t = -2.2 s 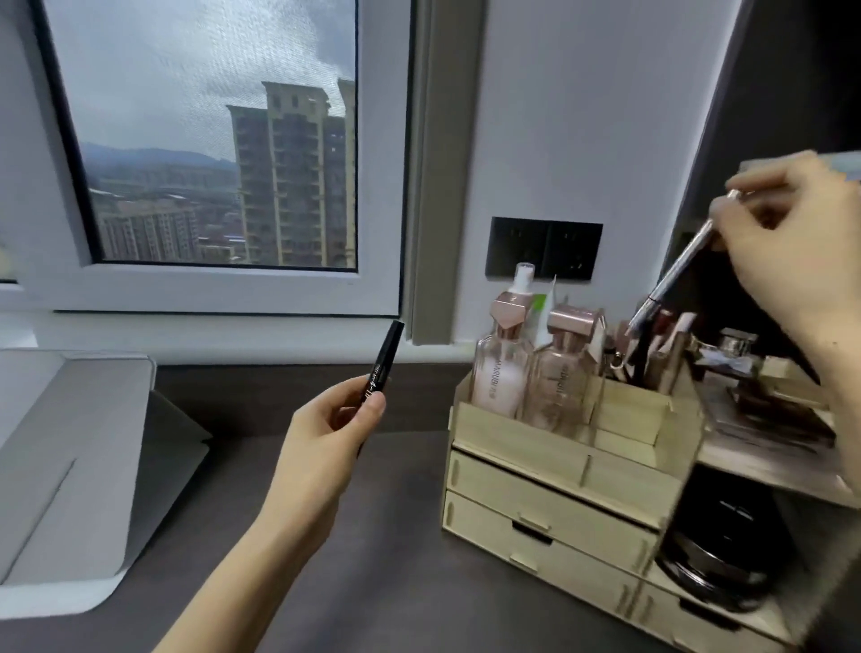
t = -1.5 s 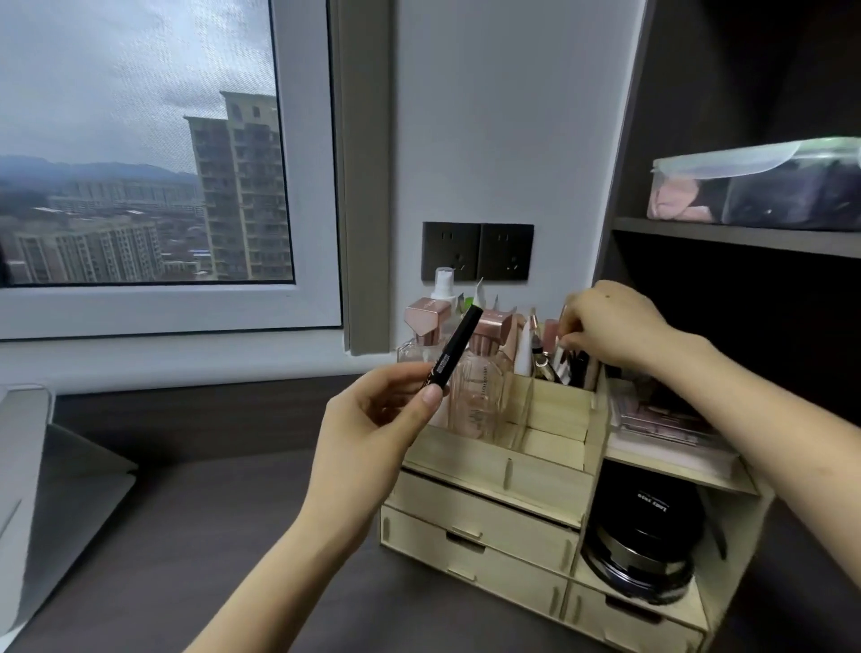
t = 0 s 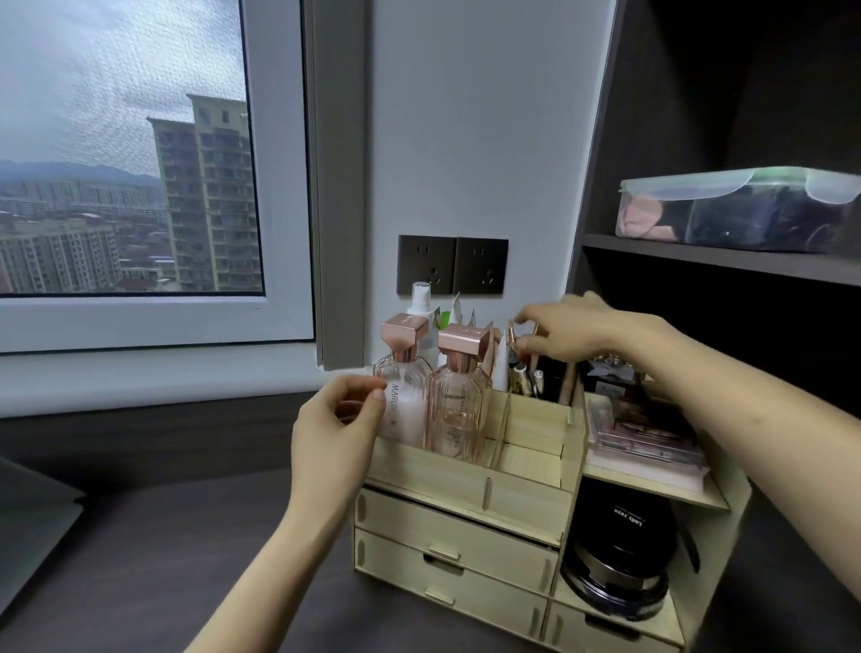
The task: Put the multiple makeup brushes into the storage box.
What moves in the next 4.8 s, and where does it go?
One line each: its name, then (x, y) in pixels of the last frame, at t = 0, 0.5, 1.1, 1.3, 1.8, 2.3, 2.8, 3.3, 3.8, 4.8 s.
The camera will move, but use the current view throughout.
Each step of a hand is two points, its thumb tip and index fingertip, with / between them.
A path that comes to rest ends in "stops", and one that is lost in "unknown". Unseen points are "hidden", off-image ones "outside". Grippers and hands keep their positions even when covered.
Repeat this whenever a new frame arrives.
left hand: (378, 391)/(390, 385) (372, 392)/(384, 387) (368, 390)/(383, 386) (369, 381)/(380, 374) (358, 359)/(372, 356) (533, 371)/(547, 358) (538, 365)/(531, 359) (528, 344)/(523, 334) (522, 349)/(523, 347) (527, 350)/(521, 347)
right hand: (513, 339)/(515, 325) (515, 362)/(511, 364) (539, 338)/(534, 334) (516, 327)/(508, 313) (491, 336)/(497, 334) (532, 314)/(536, 322) (549, 337)/(536, 327) (552, 341)/(542, 329) (541, 341)/(530, 335) (551, 348)/(552, 345)

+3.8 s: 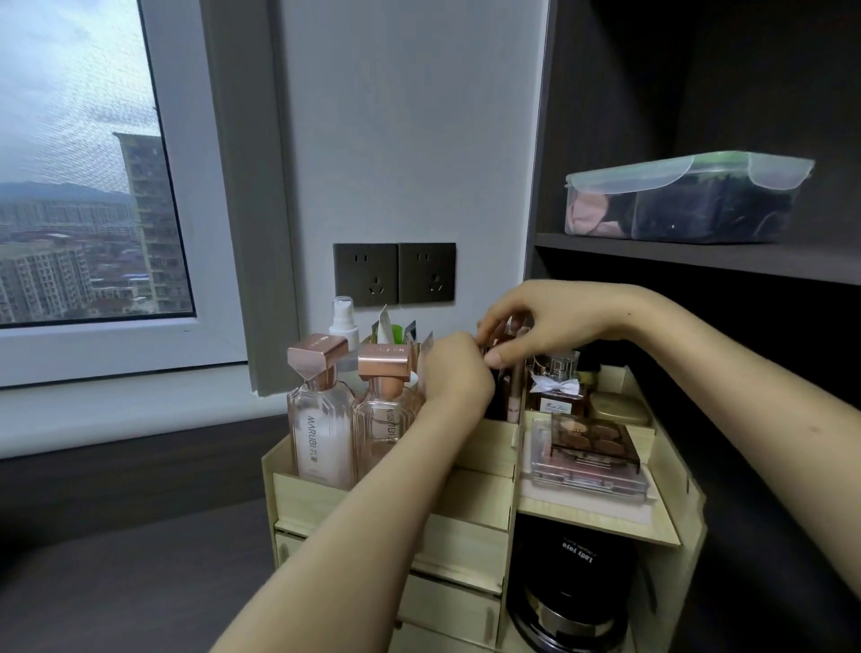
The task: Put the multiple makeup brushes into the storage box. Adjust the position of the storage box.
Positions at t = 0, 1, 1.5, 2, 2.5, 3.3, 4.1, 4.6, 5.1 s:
wooden cosmetics storage box: (468, 539) (468, 539) (468, 539) (468, 539) (468, 539) (468, 539) (451, 545) (455, 544) (464, 546)
left hand: (467, 362)/(469, 359) (472, 364)/(467, 360) (470, 372)/(469, 367) (465, 301)/(461, 270) (408, 282)/(412, 251) (375, 286)/(389, 267) (292, 499)/(287, 476) (307, 505)/(283, 505) (312, 473)/(281, 458)
right hand: (478, 355)/(469, 348) (494, 361)/(495, 358) (506, 362)/(499, 357) (507, 321)/(497, 321) (491, 365)/(494, 362) (490, 332)/(498, 332) (466, 574)/(463, 571) (484, 565)/(455, 525) (404, 469)/(441, 415)

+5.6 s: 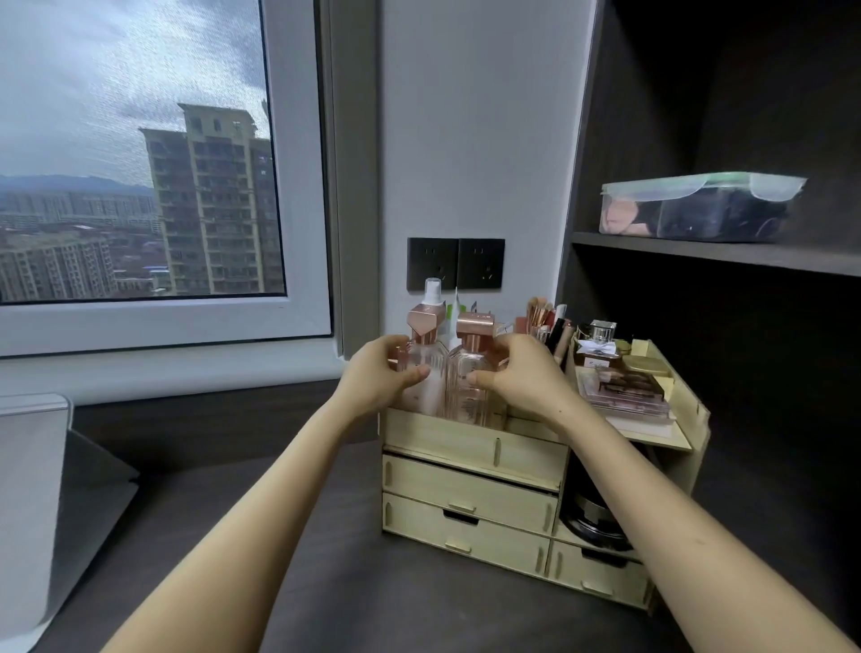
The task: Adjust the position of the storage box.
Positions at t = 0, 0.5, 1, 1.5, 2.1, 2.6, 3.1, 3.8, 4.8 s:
wooden cosmetics storage box: (527, 460) (527, 460) (527, 460) (527, 460) (527, 460) (523, 459) (528, 455) (537, 421) (537, 410)
left hand: (430, 366)/(408, 332) (425, 369)/(410, 347) (420, 372)/(417, 349) (418, 374)/(419, 350) (401, 400)/(395, 366) (421, 487)/(401, 445) (422, 485)/(400, 448) (457, 477)/(438, 437) (478, 469)/(448, 444)
right hand: (461, 369)/(468, 346) (463, 370)/(490, 359) (386, 300)/(442, 302) (416, 317)/(404, 301) (497, 403)/(502, 380) (538, 589)/(541, 490) (537, 568)/(531, 475) (567, 478)/(580, 418) (574, 468)/(582, 405)

